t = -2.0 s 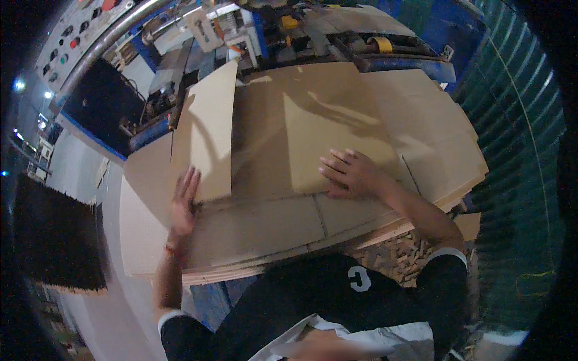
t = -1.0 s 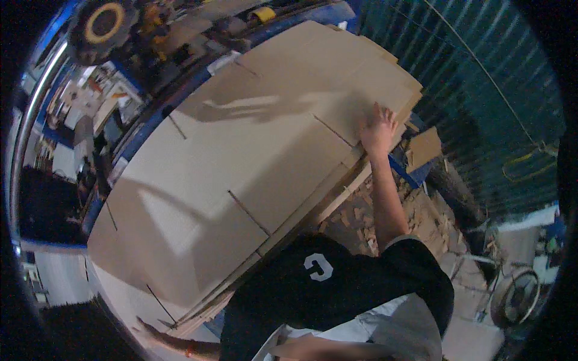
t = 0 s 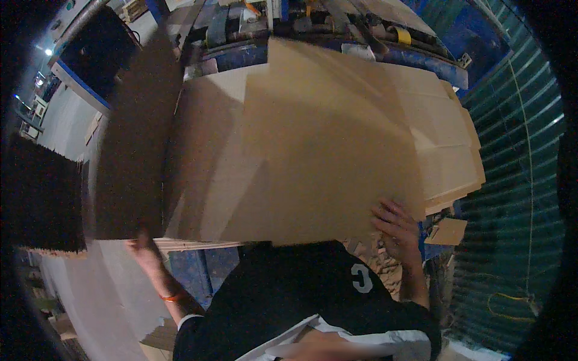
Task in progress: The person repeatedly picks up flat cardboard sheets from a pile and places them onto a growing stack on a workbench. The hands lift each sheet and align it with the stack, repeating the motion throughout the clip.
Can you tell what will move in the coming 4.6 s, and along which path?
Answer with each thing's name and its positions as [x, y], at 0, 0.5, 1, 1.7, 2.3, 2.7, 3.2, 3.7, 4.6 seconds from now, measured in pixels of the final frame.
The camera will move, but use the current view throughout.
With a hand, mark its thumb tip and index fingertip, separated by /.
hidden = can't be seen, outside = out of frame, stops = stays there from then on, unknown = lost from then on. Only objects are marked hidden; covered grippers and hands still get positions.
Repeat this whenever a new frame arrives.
slotted brown cardboard sheet: [275, 149] [283, 124] [283, 98] [310, 20] hidden hidden hidden hidden hidden
slotted brown cardboard sheet: [438, 144] [438, 144] [438, 144] [438, 144] [319, 129] [302, 144] [305, 153] [282, 146] [302, 29]
left hand: [143, 222]/[138, 210] [204, 201]/[219, 178] [195, 169]/[206, 142] [145, 146]/[125, 136] [118, 207]/[109, 213] [75, 224]/[66, 214] [105, 226]/[102, 217] [203, 225]/[218, 203] [161, 136]/[143, 116]
right hand: [383, 228]/[378, 220] [373, 194]/[367, 172] [372, 172]/[370, 135] [417, 141]/[435, 130] [435, 168]/[448, 162] [467, 160]/[482, 159] [472, 187]/[486, 177] [363, 217]/[351, 207] [389, 125]/[406, 103]

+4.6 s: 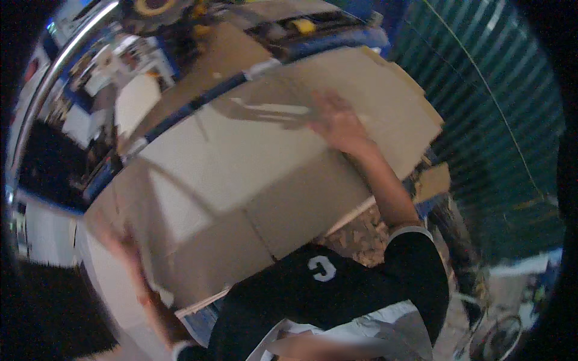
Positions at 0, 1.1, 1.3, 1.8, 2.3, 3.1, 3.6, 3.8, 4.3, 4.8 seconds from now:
slotted brown cardboard sheet: [239, 171] [232, 186] [248, 194] [221, 179] [228, 169] [215, 172] [204, 149] [204, 147] [190, 118] [199, 55]
slotted brown cardboard sheet: hidden hidden hidden [368, 110] [368, 110] [368, 110] [368, 110] [368, 110] [368, 110] [243, 157]
left hand: [126, 224]/[104, 214] [109, 311]/[107, 301] [142, 311]/[134, 305] [187, 273]/[186, 250] [145, 220]/[129, 211] [206, 262]/[175, 230] [184, 245]/[168, 225] [183, 245]/[177, 228] [155, 182]/[151, 164] [117, 289]/[104, 290]
right hand: [314, 124]/[321, 94] [417, 121]/[426, 107] [385, 179]/[389, 167] [326, 212]/[310, 197] [327, 96]/[332, 96] [338, 193]/[322, 157] [316, 168]/[298, 138] [318, 167]/[299, 138] [282, 124]/[277, 104] [386, 146]/[406, 136]

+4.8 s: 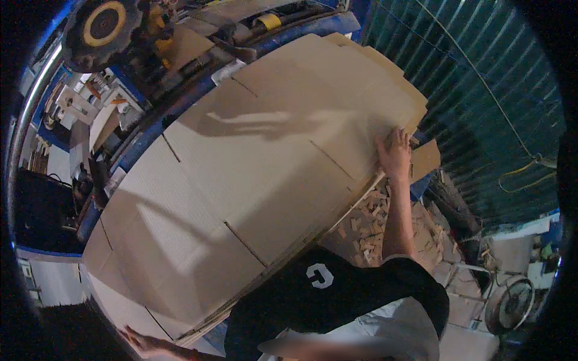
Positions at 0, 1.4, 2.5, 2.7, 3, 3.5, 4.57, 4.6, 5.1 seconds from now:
slotted brown cardboard sheet: [221, 180] [203, 213] [161, 71] hidden hidden hidden hidden hidden hidden
slotted brown cardboard sheet: hidden [346, 109] [220, 190] [219, 201] [204, 212] [213, 217] [168, 132] [171, 128] [170, 52]
slotted brown cardboard sheet: hidden hidden hidden hidden hidden [209, 215] [209, 215] [209, 215] [172, 230]
left hand: [129, 324]/[118, 327] [198, 304]/[195, 281] [140, 326]/[132, 339] [132, 334]/[128, 345] [139, 353]/[133, 347] [192, 313]/[185, 299] [135, 212]/[118, 193] [134, 209]/[114, 192] [234, 271]/[215, 250]
right hand: [371, 136]/[391, 122] [333, 213]/[315, 210] [370, 136]/[391, 124] [383, 123]/[393, 116] [396, 105]/[400, 96] [331, 228]/[316, 227] [242, 128]/[230, 111] [236, 123]/[225, 107] [204, 85]/[211, 76]

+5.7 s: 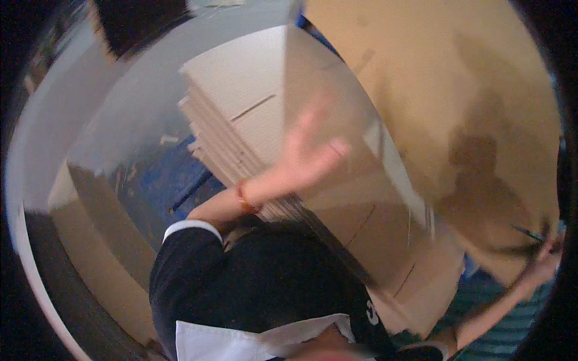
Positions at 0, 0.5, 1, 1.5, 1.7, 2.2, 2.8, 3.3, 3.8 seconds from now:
slotted brown cardboard sheet: [433, 117] [360, 204] [389, 213] [390, 202] [393, 208] [387, 204] [378, 202] [385, 192] [420, 158]
left hand: [337, 144]/[331, 95] [178, 61]/[187, 58] [196, 65]/[199, 60] [201, 37]/[207, 38] [202, 57]/[206, 53] [201, 81]/[206, 70] [268, 158]/[289, 146] [300, 170]/[327, 164] [356, 120]/[376, 110]
right hand: [530, 245]/[541, 236] [419, 341]/[417, 342] [422, 316]/[424, 324] [424, 310]/[426, 322] [432, 313]/[434, 325] [432, 309]/[433, 316] [367, 296]/[372, 286] [370, 274]/[382, 256] [405, 212]/[419, 196]

